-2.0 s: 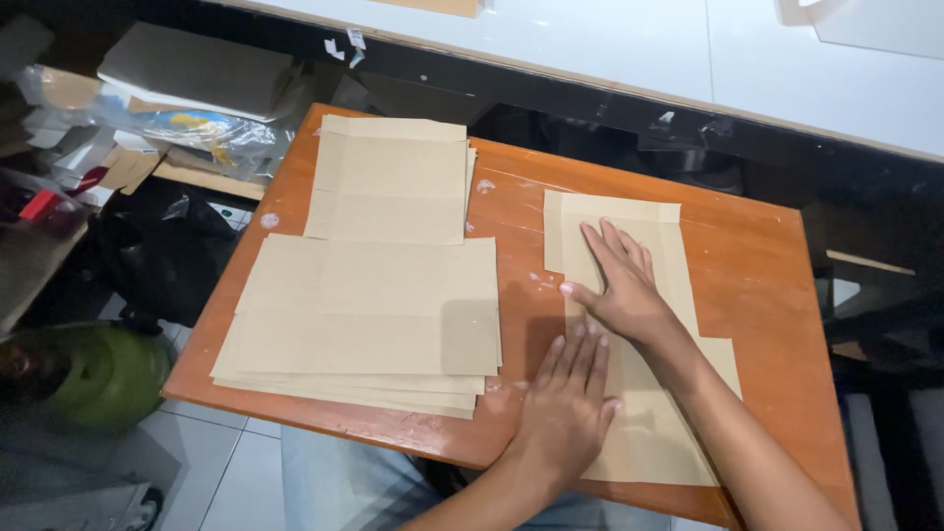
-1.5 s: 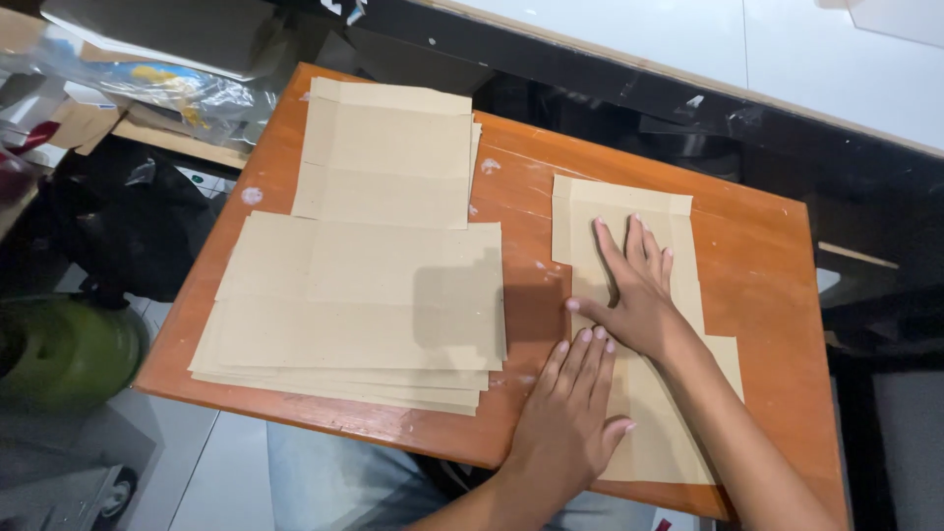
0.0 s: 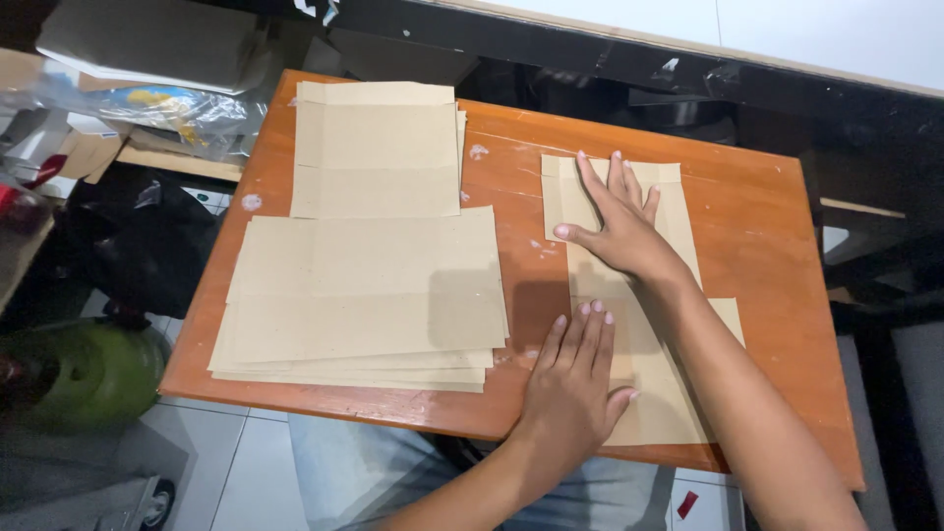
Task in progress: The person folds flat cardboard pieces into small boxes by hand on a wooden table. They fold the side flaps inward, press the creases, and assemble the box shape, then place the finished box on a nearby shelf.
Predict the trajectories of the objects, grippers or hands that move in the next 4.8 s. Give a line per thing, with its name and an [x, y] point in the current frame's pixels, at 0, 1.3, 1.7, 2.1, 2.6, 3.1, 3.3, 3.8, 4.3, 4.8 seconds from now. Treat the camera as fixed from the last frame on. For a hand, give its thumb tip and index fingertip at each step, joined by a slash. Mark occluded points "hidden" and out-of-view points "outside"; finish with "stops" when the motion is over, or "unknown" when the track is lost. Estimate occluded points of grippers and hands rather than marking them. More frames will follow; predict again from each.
left hand: [637, 388]/[608, 316] [593, 289]/[583, 235] [602, 312]/[581, 251] [604, 329]/[586, 254] [602, 333]/[586, 252] [599, 330]/[588, 255] [604, 331]/[585, 263] [606, 328]/[587, 255] [599, 338]/[589, 261] [590, 298]/[579, 261]
right hand: [555, 231]/[578, 155] [563, 204]/[594, 150] [557, 180]/[590, 117] [553, 201]/[599, 120] [555, 233]/[584, 144] [560, 202]/[588, 119] [557, 239]/[581, 147] [555, 202]/[585, 132] [562, 175]/[597, 110] [630, 160]/[640, 130]

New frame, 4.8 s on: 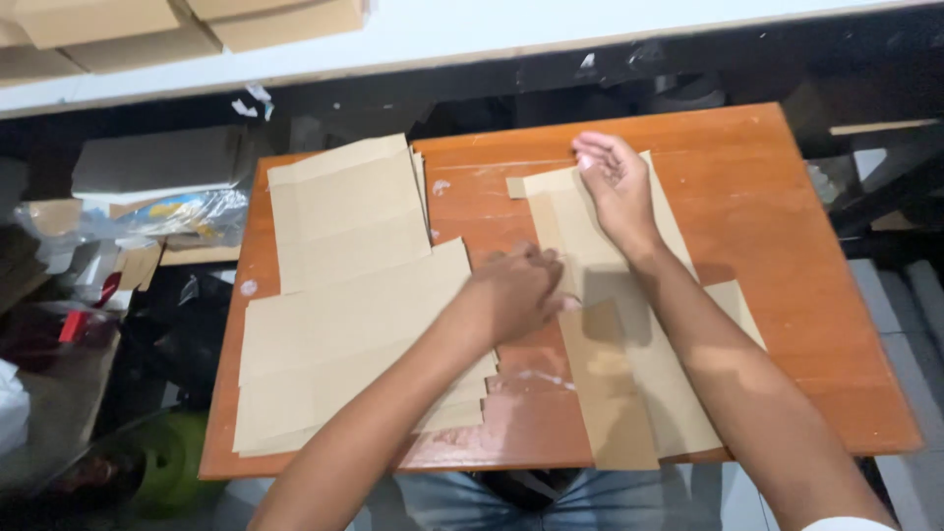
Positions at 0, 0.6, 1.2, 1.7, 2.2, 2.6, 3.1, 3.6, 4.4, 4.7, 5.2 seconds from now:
left hand: [571, 307]/[558, 271] [521, 225]/[521, 195] [548, 250]/[532, 207] [585, 284]/[550, 226] [582, 295]/[557, 231] [583, 295]/[559, 232] [582, 295]/[560, 233] [598, 310]/[558, 229] [564, 249]/[554, 200] [560, 244]/[549, 196] [561, 241]/[539, 191]
right hand: [580, 162]/[581, 131] [537, 210]/[534, 170] [528, 190]/[536, 156] [520, 194]/[528, 148] [514, 199]/[520, 144] [517, 204]/[519, 145] [514, 206]/[523, 135] [545, 165]/[551, 133] [611, 190]/[604, 158] [609, 175]/[593, 169] [599, 171]/[622, 117]

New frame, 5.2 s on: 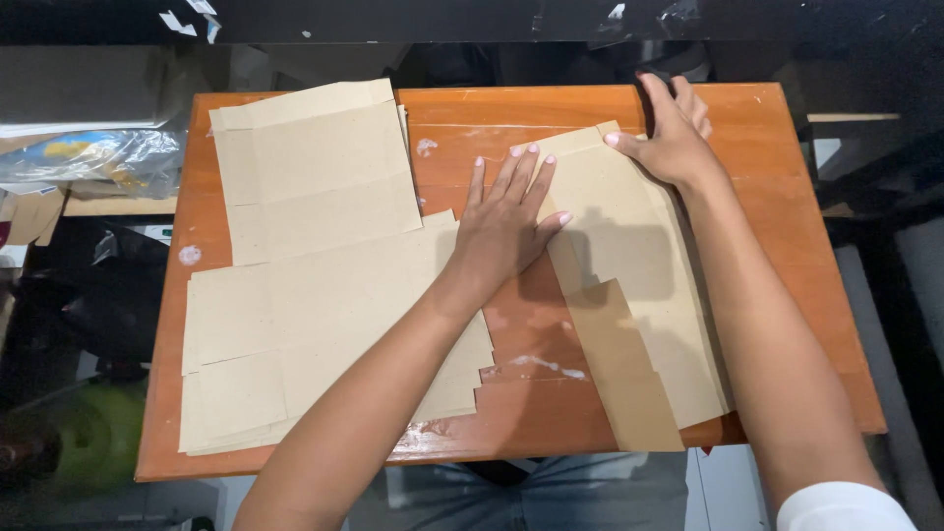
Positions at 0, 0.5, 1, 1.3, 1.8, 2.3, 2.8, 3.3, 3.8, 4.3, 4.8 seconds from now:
left hand: [566, 216]/[549, 159] [563, 216]/[548, 160] [566, 215]/[553, 161] [564, 212]/[553, 158] [559, 220]/[563, 169] [619, 233]/[629, 184] [635, 271]/[644, 230] [621, 275]/[631, 224] [616, 274]/[626, 224] stops
right hand: [608, 141]/[636, 81] [608, 129]/[649, 81] [613, 130]/[652, 77] [599, 119]/[645, 81] [630, 189]/[657, 164] [632, 201]/[615, 191] [625, 162]/[671, 125] [635, 200]/[674, 120] [633, 197]/[666, 115] [628, 154]/[653, 97] [632, 188]/[651, 129]

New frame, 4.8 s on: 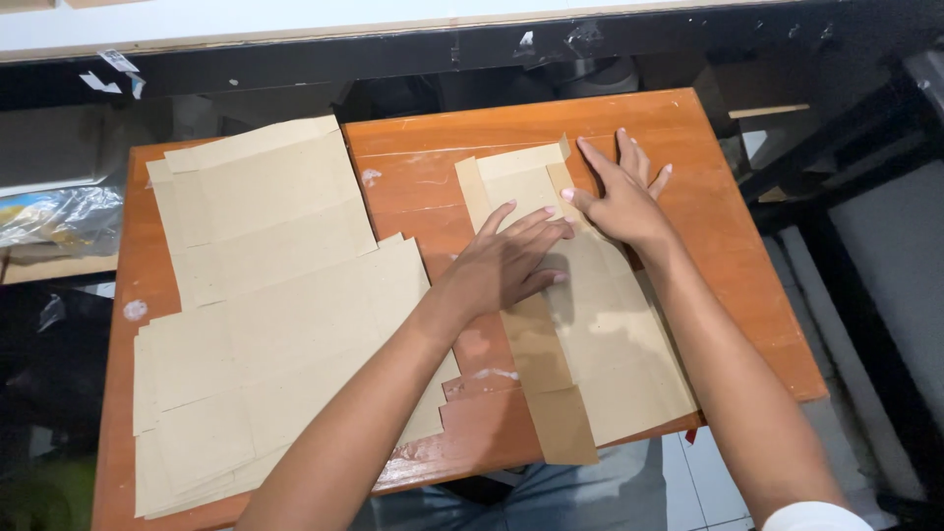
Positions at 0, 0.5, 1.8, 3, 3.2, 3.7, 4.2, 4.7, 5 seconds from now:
left hand: [565, 280]/[565, 237] [564, 276]/[561, 239] [563, 276]/[575, 254] stops
right hand: [569, 198]/[580, 141] [578, 216]/[585, 146] [599, 235]/[623, 223] [610, 273]/[625, 256] [597, 243]/[616, 227] [600, 251]/[617, 233] [605, 276]/[621, 255] [617, 287]/[636, 272] [628, 316]/[666, 272]

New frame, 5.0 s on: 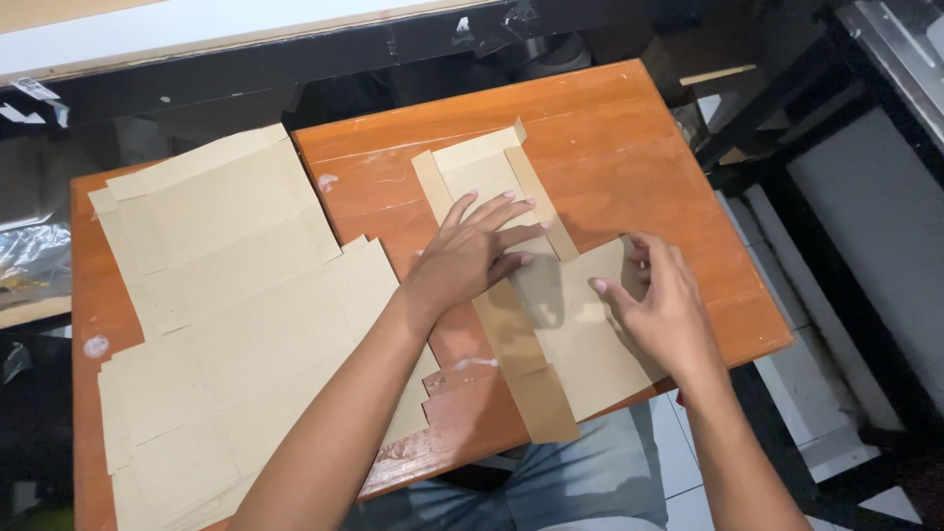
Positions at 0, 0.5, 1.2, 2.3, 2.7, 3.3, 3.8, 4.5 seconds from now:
left hand: [533, 258]/[545, 235] [532, 259]/[544, 233] [536, 261]/[539, 239] [542, 280]/[533, 238] stops
right hand: [598, 290]/[630, 242] [606, 282]/[649, 246] [561, 336]/[556, 318] [584, 303]/[621, 251] [588, 315]/[607, 246] [594, 312]/[608, 230] [576, 273]/[585, 201] [641, 364]/[671, 341]

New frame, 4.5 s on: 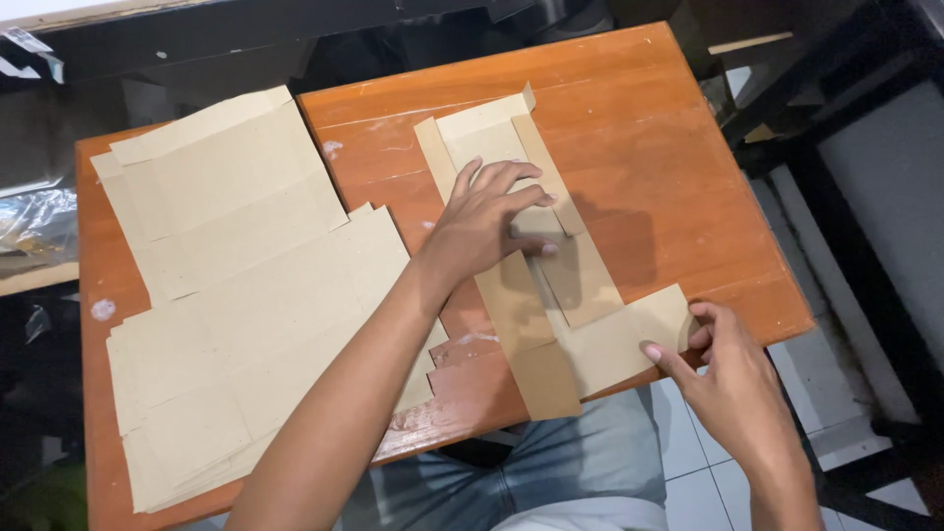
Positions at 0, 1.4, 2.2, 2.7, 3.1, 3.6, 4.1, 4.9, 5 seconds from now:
left hand: [558, 254]/[549, 210] [540, 251]/[533, 208] [513, 188]/[501, 211] [584, 337]/[565, 314] [589, 324]/[567, 312] [588, 327]/[569, 312] [582, 329]/[571, 317] [590, 318]/[573, 327] [586, 316]/[571, 324]
right hand: [652, 347]/[684, 324] [644, 340]/[690, 322] [578, 394]/[577, 358] [613, 343]/[615, 350] [598, 313]/[620, 250] [581, 303]/[617, 211] [579, 325]/[597, 227] [605, 351]/[607, 245] [606, 355]/[611, 254]

